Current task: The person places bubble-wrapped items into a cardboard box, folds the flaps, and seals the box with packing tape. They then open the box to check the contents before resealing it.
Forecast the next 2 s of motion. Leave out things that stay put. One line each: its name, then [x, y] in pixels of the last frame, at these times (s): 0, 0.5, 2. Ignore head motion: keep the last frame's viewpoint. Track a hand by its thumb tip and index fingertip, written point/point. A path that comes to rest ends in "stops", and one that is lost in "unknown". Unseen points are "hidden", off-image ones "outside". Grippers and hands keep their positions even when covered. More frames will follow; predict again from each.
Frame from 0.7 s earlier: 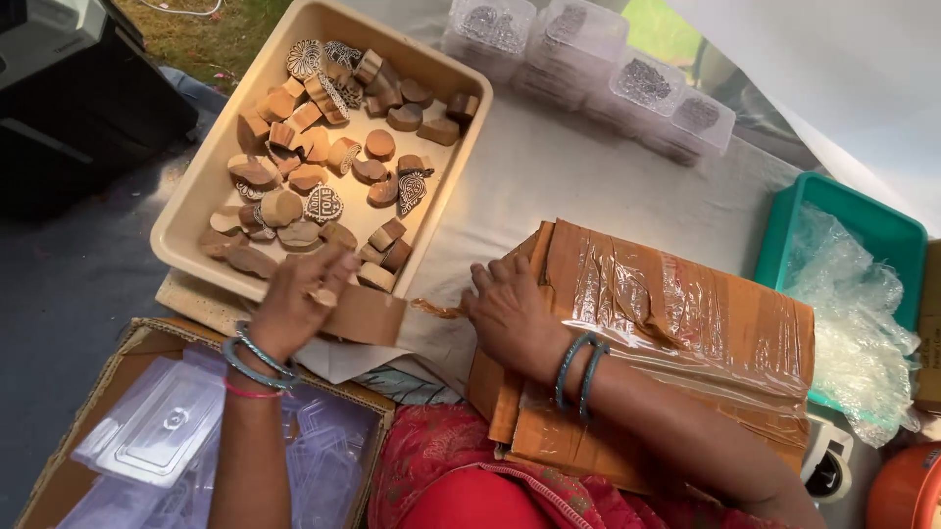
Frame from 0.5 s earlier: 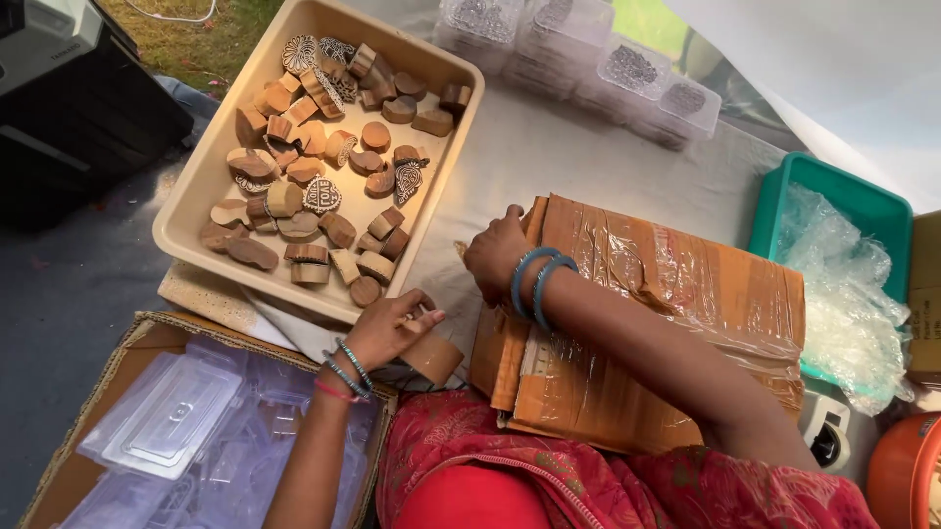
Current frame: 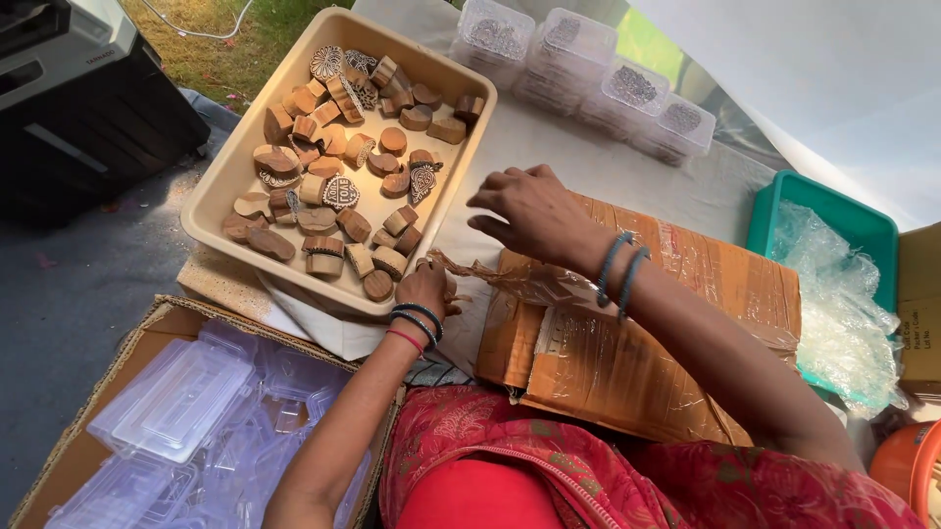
brown packing tape roll: [438, 284] [458, 266] [512, 216]
taped brown cardboard box: [641, 323] [641, 323] [664, 320]
left hand: [458, 311]/[431, 255] [457, 297]/[443, 230] [505, 228]/[529, 223]
right hand: [473, 223]/[475, 209] [498, 272]/[481, 271] [608, 333]/[615, 267]

